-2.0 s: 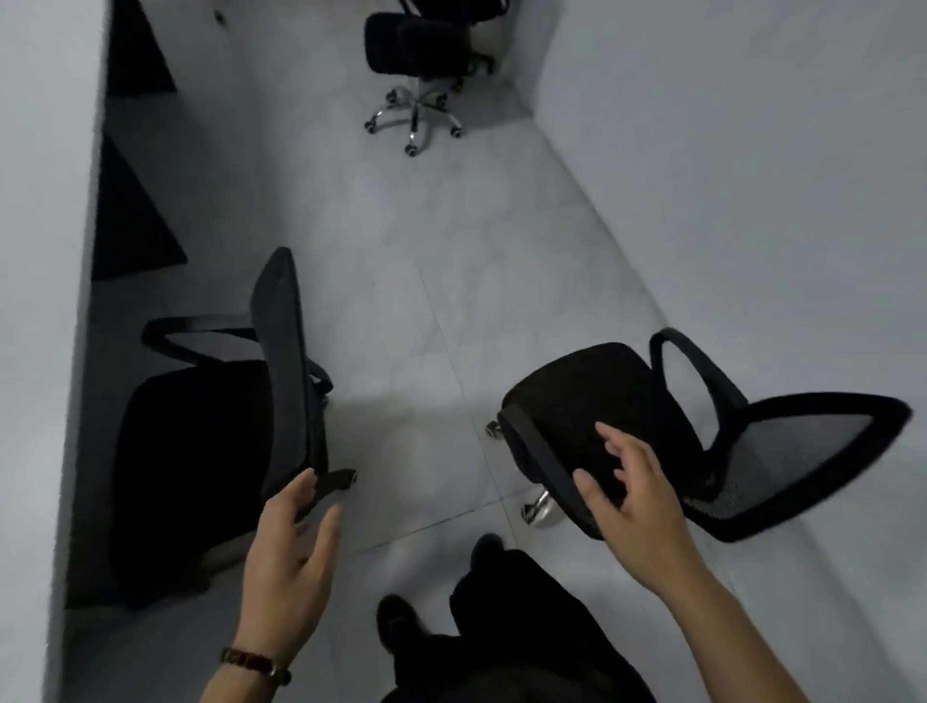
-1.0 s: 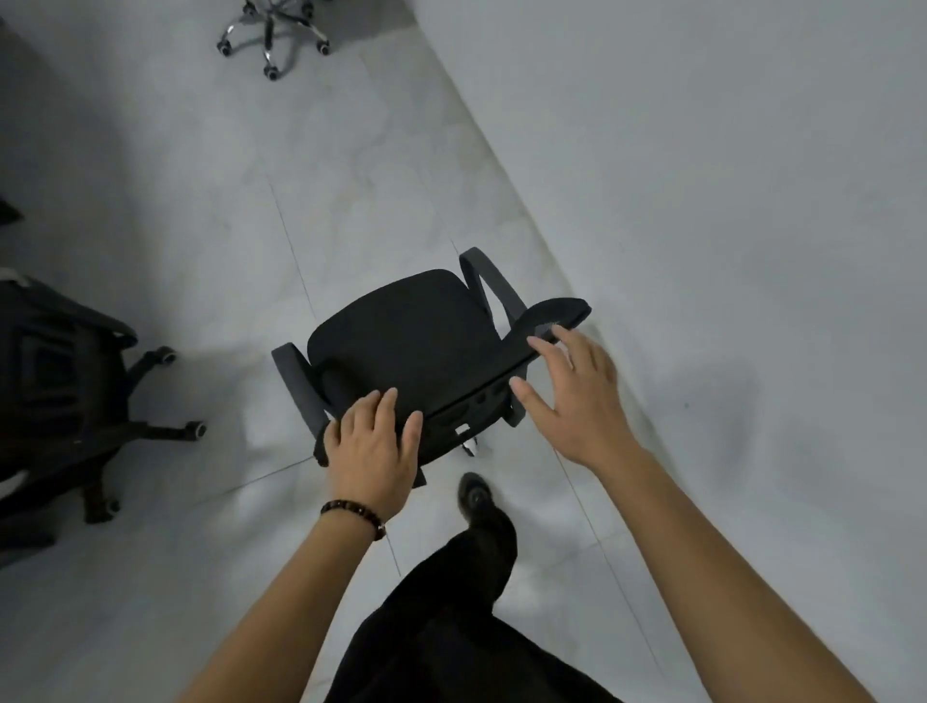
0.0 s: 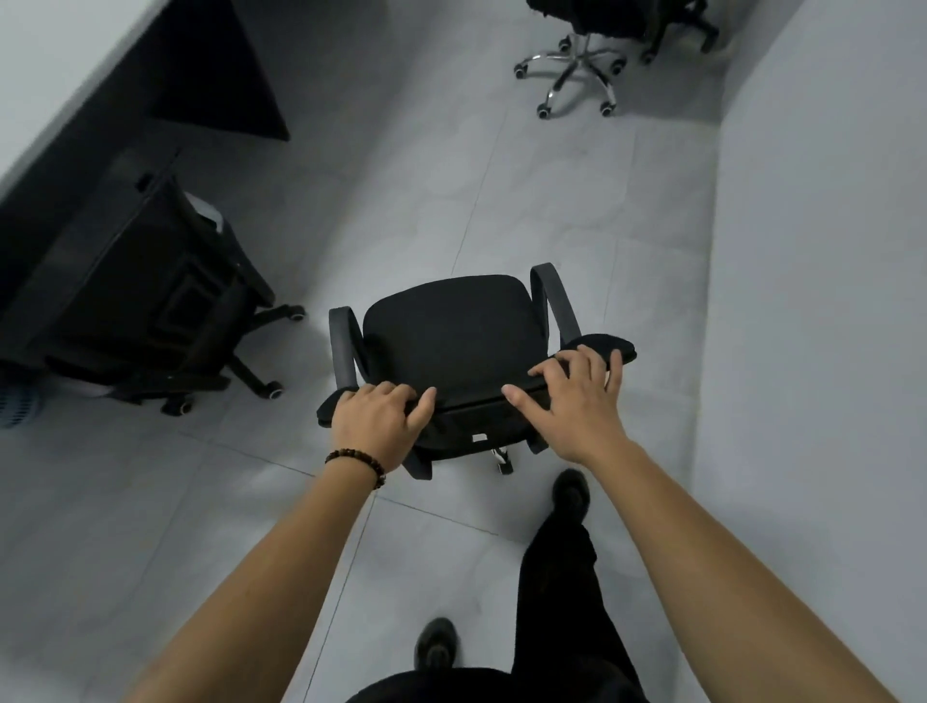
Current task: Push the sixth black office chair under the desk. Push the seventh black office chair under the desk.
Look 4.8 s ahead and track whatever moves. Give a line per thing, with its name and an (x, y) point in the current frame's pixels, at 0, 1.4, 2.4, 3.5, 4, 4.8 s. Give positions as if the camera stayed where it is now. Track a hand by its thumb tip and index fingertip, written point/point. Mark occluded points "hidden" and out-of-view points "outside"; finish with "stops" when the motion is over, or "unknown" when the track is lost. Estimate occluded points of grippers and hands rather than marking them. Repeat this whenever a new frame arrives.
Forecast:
black mesh office chair: (461, 359) (353, 104) (277, 75) (260, 104) (255, 115) (268, 118)
left hand: (430, 390)/(414, 411) (344, 29)/(336, 67) outside/(243, 6) outside/(218, 5) outside/(203, 10) outside
right hand: (512, 386)/(534, 374) outside/(395, 12) outside outside outside outside

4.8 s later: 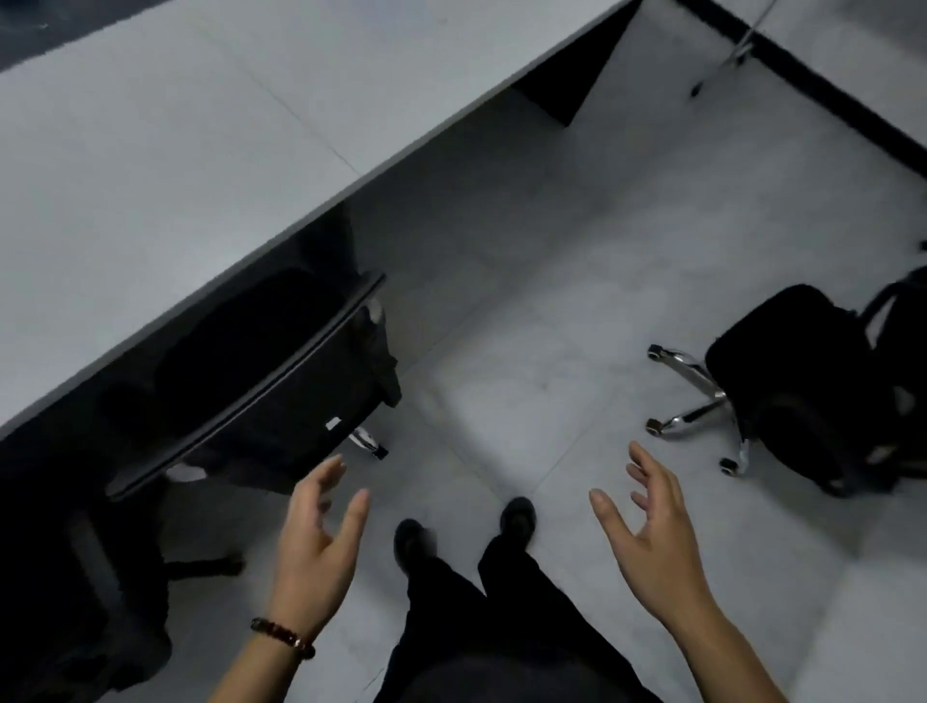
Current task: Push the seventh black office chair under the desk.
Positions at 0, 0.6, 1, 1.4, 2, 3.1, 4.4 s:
black mesh office chair: (804, 388) (804, 388) (804, 388) (804, 388) (791, 402) (707, 320) (521, 177)
left hand: (369, 497)/(349, 458) outside outside outside outside outside (645, 153)/(607, 171)
right hand: (597, 496)/(629, 443) outside outside outside outside outside (672, 133)/(654, 136)

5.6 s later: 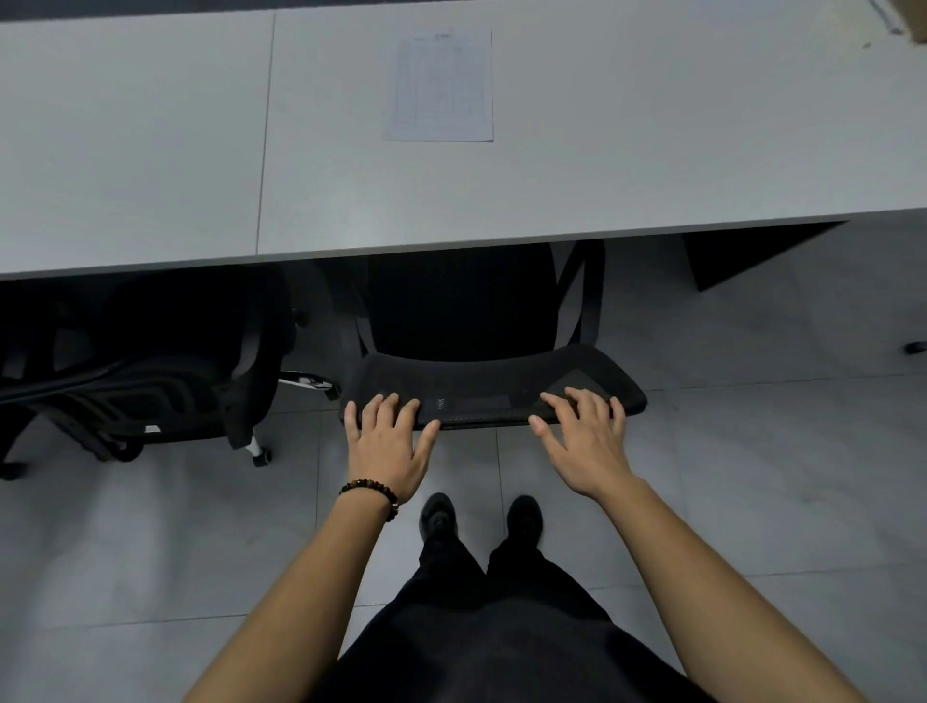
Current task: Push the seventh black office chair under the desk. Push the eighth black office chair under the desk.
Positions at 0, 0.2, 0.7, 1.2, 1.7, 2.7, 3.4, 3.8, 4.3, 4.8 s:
left hand: (433, 421)/(413, 401) (438, 413)/(403, 387) (444, 414)/(407, 393) (410, 451)/(385, 409) (590, 587)/(593, 522) outside outside outside outside outside
right hand: (537, 415)/(547, 392) (538, 408)/(564, 372) (541, 408)/(569, 371) (600, 453)/(632, 410) outside outside outside outside outside outside

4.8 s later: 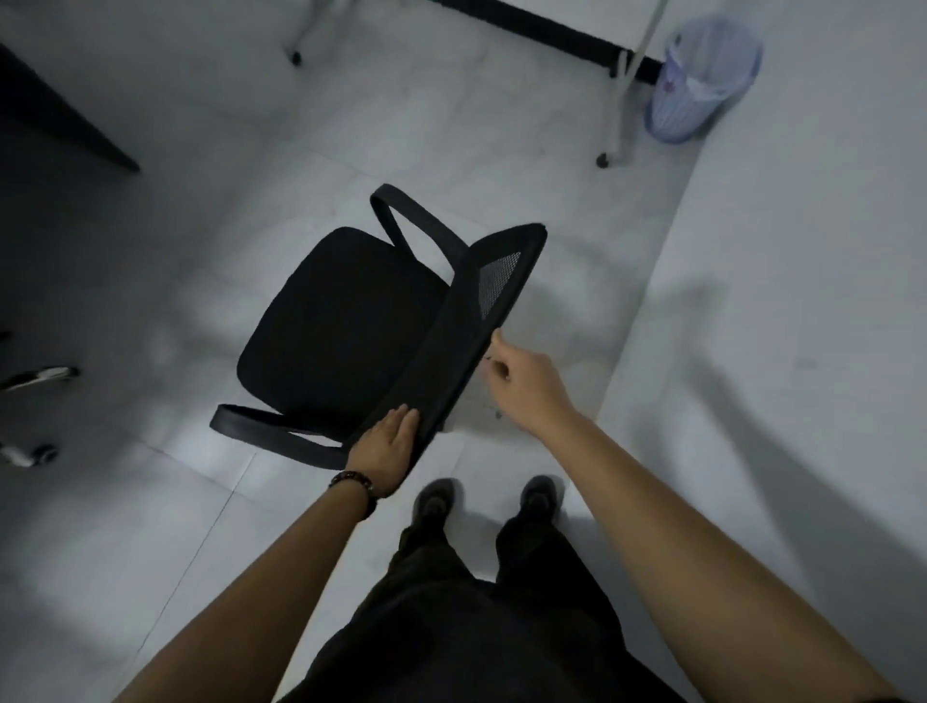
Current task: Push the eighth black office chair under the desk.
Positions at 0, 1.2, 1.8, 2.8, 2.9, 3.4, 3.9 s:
black mesh office chair: (380, 341) outside outside outside outside outside outside
left hand: (405, 414)/(404, 408) outside/(7, 299) outside outside outside outside outside
right hand: (488, 359)/(492, 329) (72, 222)/(109, 205) outside outside outside outside outside

